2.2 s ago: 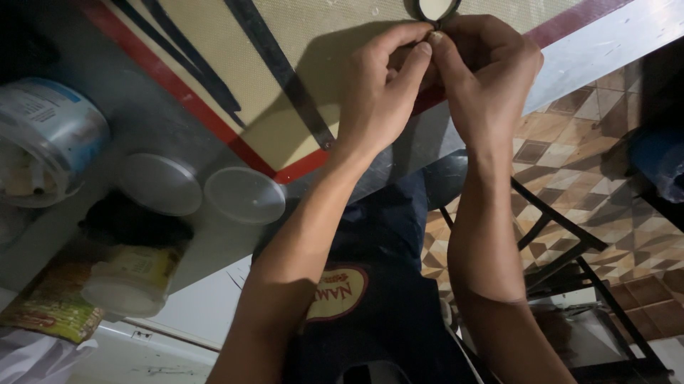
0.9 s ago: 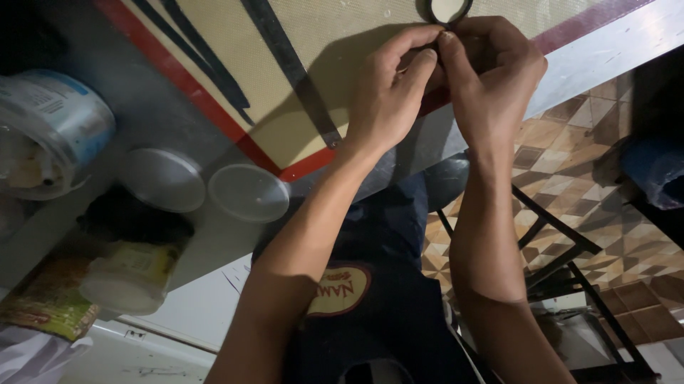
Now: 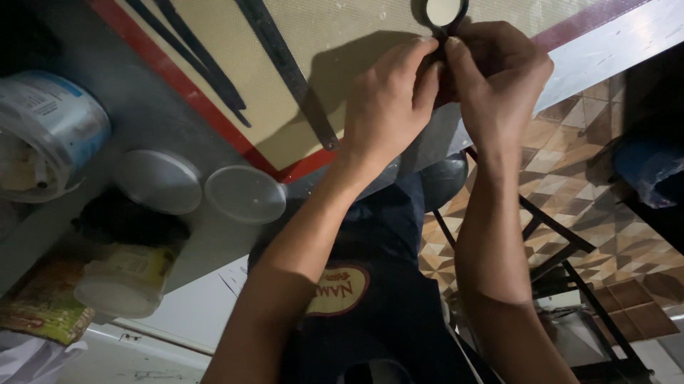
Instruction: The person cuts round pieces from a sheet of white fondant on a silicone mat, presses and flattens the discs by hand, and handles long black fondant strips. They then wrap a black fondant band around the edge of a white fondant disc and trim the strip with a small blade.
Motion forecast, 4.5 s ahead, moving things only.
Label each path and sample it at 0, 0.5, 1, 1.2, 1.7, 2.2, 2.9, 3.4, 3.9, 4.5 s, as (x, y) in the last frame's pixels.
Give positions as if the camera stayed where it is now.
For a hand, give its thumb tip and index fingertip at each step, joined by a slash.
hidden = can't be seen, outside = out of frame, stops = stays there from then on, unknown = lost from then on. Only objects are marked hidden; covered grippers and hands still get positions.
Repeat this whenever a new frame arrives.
black fondant band: (462, 13) (459, 14) (460, 12) (461, 12) outside (422, 48) outside outside outside (328, 30)
left hand: (437, 64)/(431, 40) (428, 56)/(436, 32) (427, 54)/(435, 29) (429, 58)/(434, 34) (427, 81)/(426, 36) (444, 66)/outside (368, 61)/(387, 68) (364, 84)/(382, 88) (355, 71)/(378, 75) (343, 82)/(370, 90)
right hand: (457, 42)/(460, 32) (448, 47)/(453, 31) (450, 47)/(454, 29) (452, 49)/(456, 33) (482, 32)/(489, 28) (463, 69)/(450, 55) outside unknown

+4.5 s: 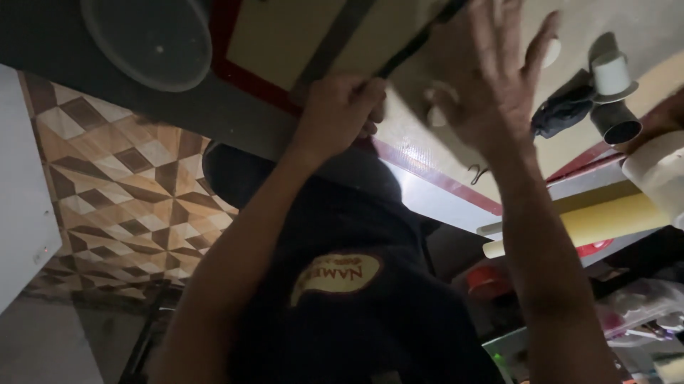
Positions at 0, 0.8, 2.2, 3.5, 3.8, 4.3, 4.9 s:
black fondant band: (411, 46) (438, 20) (429, 27) (428, 27) (437, 19) (443, 14) (427, 26)
right hand: (426, 92)/(443, 54) outside (481, 32)/outside (446, 60)/outside (404, 123)/(398, 59) (395, 136)/(385, 76) (404, 113)/(411, 40)

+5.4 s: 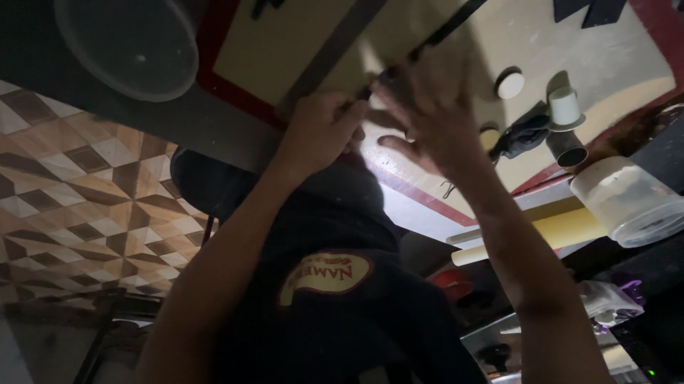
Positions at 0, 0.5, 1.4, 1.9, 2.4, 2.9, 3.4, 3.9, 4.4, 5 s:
black fondant band: (427, 43) (426, 45) (434, 34) (428, 42) (401, 105) (397, 108) (376, 111) (405, 151) (414, 143) (399, 158)
left hand: (366, 106)/(364, 121) (366, 106)/(365, 120) (362, 105)/(358, 111) (369, 102)/(360, 97) (358, 133)/(343, 124) (356, 131)/(339, 119) (330, 138)/(323, 131) (424, 170)/(445, 154) (398, 140)/(412, 133) (357, 154)/(370, 150)
right hand: (380, 140)/(381, 79) (464, 55)/outside (439, 175)/(456, 141) (305, 294)/(305, 281) (313, 234)/(315, 221) (396, 179)/(441, 169) (406, 103)/(403, 77) (392, 148)/(403, 110) (434, 158)/(443, 145) (412, 174)/(423, 164)

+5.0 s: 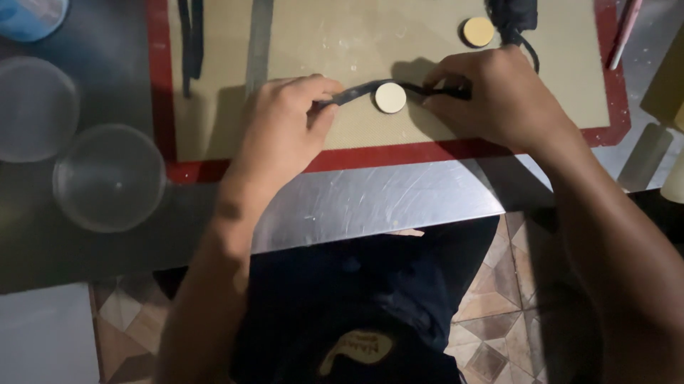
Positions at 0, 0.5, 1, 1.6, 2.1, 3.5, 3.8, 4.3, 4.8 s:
black fondant band: (389, 82) (395, 83) (401, 89) (401, 89) (401, 90) (404, 97) (407, 98) (400, 123) (398, 128)
white fondant disc: (390, 97) (390, 97) (391, 96) (391, 96) (392, 98) (393, 102) (395, 104) (384, 120) (381, 130)
left hand: (335, 106)/(340, 86) (369, 132)/(375, 97) (387, 144)/(382, 91) (392, 117)/(385, 42) (391, 115)/(388, 56) (358, 110)/(334, 53) (373, 116)/(391, 71) (367, 143)/(365, 103) (374, 151)/(367, 116)
right hand: (434, 101)/(432, 79) (425, 130)/(429, 99) (407, 136)/(416, 109) (415, 84)/(412, 71) (417, 85)/(415, 67) (441, 124)/(459, 63) (404, 143)/(449, 79) (409, 140)/(417, 113) (409, 134)/(405, 115)

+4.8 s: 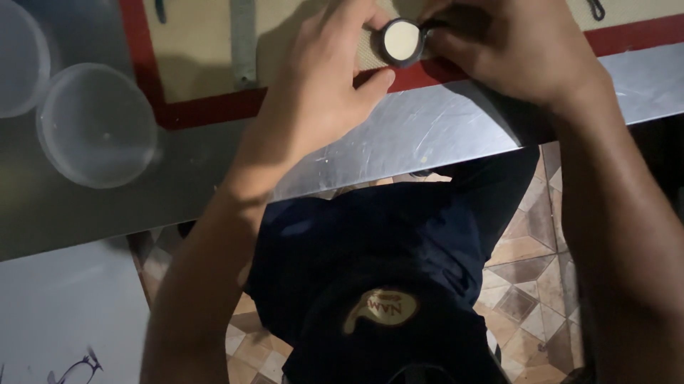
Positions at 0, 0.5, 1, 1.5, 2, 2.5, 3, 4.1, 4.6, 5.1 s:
black fondant band: (423, 35) (424, 35) (427, 26) (427, 26) (427, 26) (414, 22) outside outside outside outside
white fondant disc: (401, 41) (400, 42) (399, 42) (399, 42) (399, 42) (392, 38) (385, 9) outside outside outside
left hand: (392, 72)/(382, 23) (393, 79)/outside (346, 157)/(327, 103) (332, 312)/(339, 292) (374, 235)/(372, 201) (387, 79)/outside outside outside outside outside
right hand: (438, 44)/(432, 18) (432, 45)/(426, 18) (487, 242)/(489, 233) (433, 326)/(406, 307) (499, 132)/(509, 110) (427, 64)/outside (505, 54)/outside outside (583, 11)/outside outside

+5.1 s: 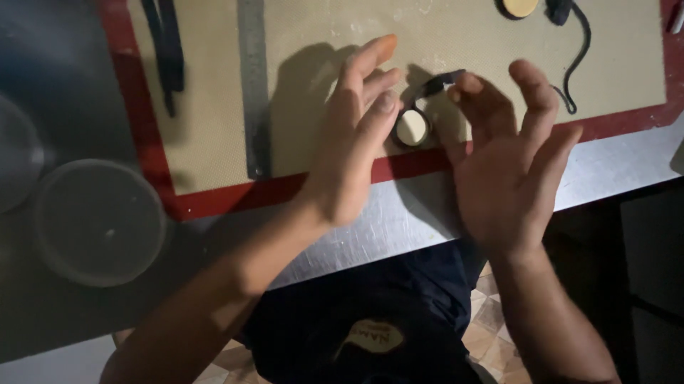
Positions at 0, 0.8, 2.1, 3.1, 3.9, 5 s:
black fondant band: (415, 100) (427, 122) (354, 243) (354, 243) (354, 243) (430, 132)
white fondant disc: (410, 127) (409, 150) hidden hidden (361, 234) (407, 161)
small craft knife: hidden hidden hidden hidden outside (474, 157)
left hand: (390, 102)/(384, 41) (408, 104)/(412, 47) (421, 188)/(413, 99) outside (103, 25)/outside (430, 186)/(420, 100)
right hand: (582, 133)/(512, 76) (524, 147)/(488, 74) (336, 18)/outside (307, 182)/(270, 156) (366, 43)/outside (484, 173)/(485, 156)

